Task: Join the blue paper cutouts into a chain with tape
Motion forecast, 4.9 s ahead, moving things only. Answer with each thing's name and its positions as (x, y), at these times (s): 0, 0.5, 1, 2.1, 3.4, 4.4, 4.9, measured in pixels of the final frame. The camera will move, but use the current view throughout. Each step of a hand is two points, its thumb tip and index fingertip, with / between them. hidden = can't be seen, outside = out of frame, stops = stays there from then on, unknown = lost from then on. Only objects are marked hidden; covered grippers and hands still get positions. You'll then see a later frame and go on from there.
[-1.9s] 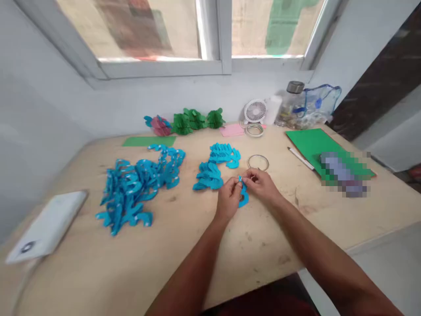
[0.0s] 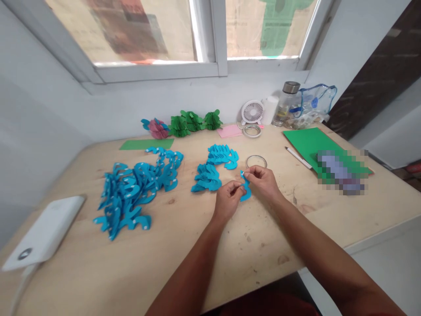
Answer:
curved blue paper cutout: (245, 188) (235, 180) (235, 180) stops
left hand: (245, 189)/(246, 192) (232, 178)/(234, 179) (235, 180)/(237, 183) (237, 181)/(236, 182) (235, 180)/(233, 187) (232, 183)/(232, 183) (232, 183)/(232, 183)
right hand: (244, 174)/(246, 177) (240, 178)/(240, 178) (238, 179)/(237, 181) (239, 180)/(237, 182) (239, 180)/(235, 181) stops

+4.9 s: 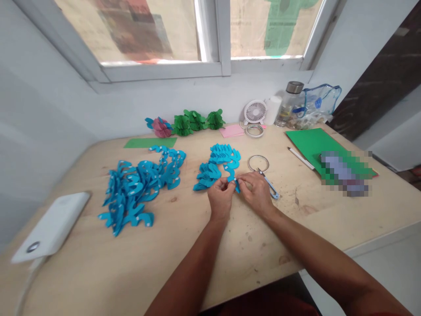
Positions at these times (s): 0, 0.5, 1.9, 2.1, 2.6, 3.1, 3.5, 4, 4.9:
right hand: (239, 182)/(234, 182) (241, 181)/(238, 183) (267, 166)/(264, 166) (265, 172)/(262, 171) stops

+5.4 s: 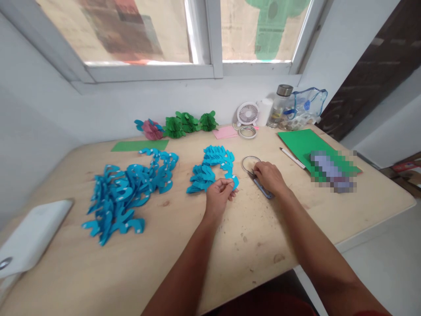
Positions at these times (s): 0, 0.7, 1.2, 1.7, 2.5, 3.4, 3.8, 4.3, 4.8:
curved blue paper cutout: (233, 180) (262, 188) (264, 189) (263, 188) (230, 177) (235, 175) stops
left hand: (235, 183)/(233, 184) (255, 197)/(259, 198) (256, 198)/(259, 199) (256, 196)/(260, 198) (234, 178)/(233, 182) (236, 182)/(236, 181) stops
right hand: (256, 172)/(255, 174) (257, 173)/(256, 174) (257, 173)/(257, 176) (260, 168)/(261, 170) (236, 178)/(239, 182) stops

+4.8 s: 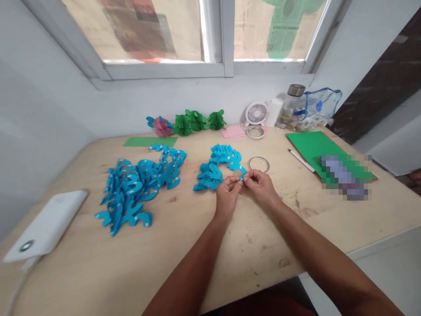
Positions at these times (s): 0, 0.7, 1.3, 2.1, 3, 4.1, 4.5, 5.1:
curved blue paper cutout: (241, 175) (241, 175) (243, 176) (228, 174) (233, 186) (243, 170) (246, 165) (243, 182)
thin white tape roll: (259, 164) (259, 164) (259, 164) (259, 164) (259, 164) (268, 160) (257, 158) (259, 168)
left hand: (243, 182)/(243, 181) (241, 181)/(240, 181) (243, 181)/(242, 182) (238, 178)/(237, 173) (232, 179)/(235, 179) (264, 165)/(261, 151) (256, 163)/(252, 171) (257, 177)/(254, 179)
right hand: (244, 179)/(245, 182) (247, 178)/(245, 180) (244, 178)/(246, 184) (244, 180)/(241, 180) (263, 169)/(265, 170) (276, 161)/(276, 163) (276, 160)/(275, 165) (271, 161)/(266, 162)

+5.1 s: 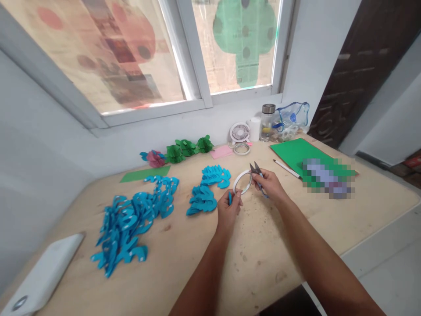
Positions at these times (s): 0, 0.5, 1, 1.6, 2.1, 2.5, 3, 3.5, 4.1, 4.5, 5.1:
thin white tape roll: (243, 183) (243, 186) (243, 188) (235, 189) (234, 184) (240, 184) stops
small thread snips: (259, 177) (263, 174) (261, 174) (264, 172) (253, 178) (252, 182) (253, 183) (253, 178) (250, 181) stops
left hand: (241, 192)/(241, 194) (241, 196)/(240, 200) (242, 194)/(240, 185) (236, 194)/(239, 184) (233, 192)/(234, 183) (235, 194)/(238, 185) (237, 194)/(241, 187) (237, 194)/(239, 186) stops
right hand: (252, 174)/(249, 175) (252, 174)/(253, 176) (249, 176)/(250, 177) (256, 170)/(254, 164) (250, 173)/(246, 182) (249, 174)/(248, 190) (249, 174)/(249, 190) (249, 174)/(250, 188) (246, 179)/(247, 190) (245, 180)/(247, 190) (244, 181)/(250, 189)

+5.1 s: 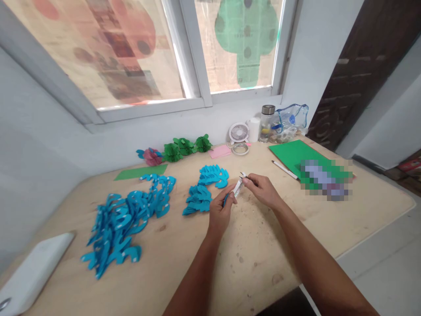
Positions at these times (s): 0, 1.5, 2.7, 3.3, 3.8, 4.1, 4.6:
curved blue paper cutout: (224, 200) (226, 201) (222, 199) (224, 199) (224, 200) (225, 200) (235, 196)
small thread snips: (247, 179) (246, 183) (244, 183) (245, 183) (246, 181) (251, 178) (256, 174)
left hand: (233, 195)/(235, 186) (235, 196)/(238, 186) (230, 194)/(231, 184) (231, 194)/(233, 185) (232, 194)/(234, 185) (233, 195)/(233, 185) (243, 190)/(242, 179)
right hand: (242, 181)/(248, 190) (240, 185)/(248, 193) (238, 185)/(246, 194) (239, 184)/(246, 194) (242, 181)/(248, 189) (245, 178)/(252, 184) (249, 175)/(256, 179)

